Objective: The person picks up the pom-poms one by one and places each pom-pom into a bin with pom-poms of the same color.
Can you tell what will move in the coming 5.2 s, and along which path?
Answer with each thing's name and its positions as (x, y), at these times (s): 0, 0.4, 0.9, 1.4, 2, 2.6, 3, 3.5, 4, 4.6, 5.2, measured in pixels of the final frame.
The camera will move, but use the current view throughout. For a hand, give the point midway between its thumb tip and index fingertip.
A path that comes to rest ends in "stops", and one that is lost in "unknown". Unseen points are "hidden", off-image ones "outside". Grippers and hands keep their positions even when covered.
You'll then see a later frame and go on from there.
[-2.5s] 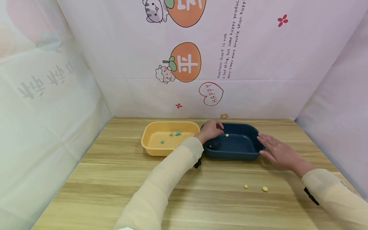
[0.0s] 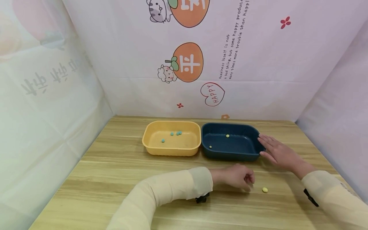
left hand: (255, 187) (253, 188) (252, 189) (252, 187) (257, 178) (260, 162) (257, 149) (250, 138) (245, 136) stops

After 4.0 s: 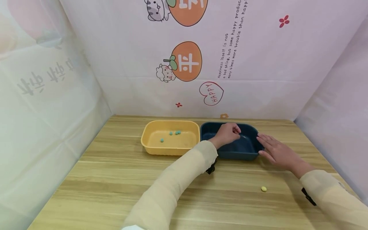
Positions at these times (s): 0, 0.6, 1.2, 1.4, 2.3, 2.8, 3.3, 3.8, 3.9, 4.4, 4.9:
left hand: (244, 135) (242, 134) (245, 135) (248, 137) (262, 159) (268, 175) (270, 188) stops

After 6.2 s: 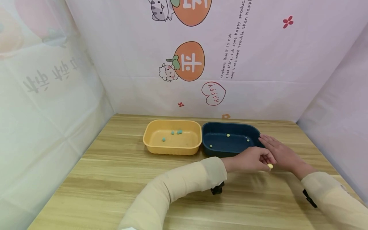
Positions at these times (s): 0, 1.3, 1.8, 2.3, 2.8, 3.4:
larger yellow pom-pom: (270, 166) (236, 133) (229, 129) (227, 131) (243, 150) (243, 150)
left hand: (276, 167) (242, 133) (234, 129) (230, 131) stops

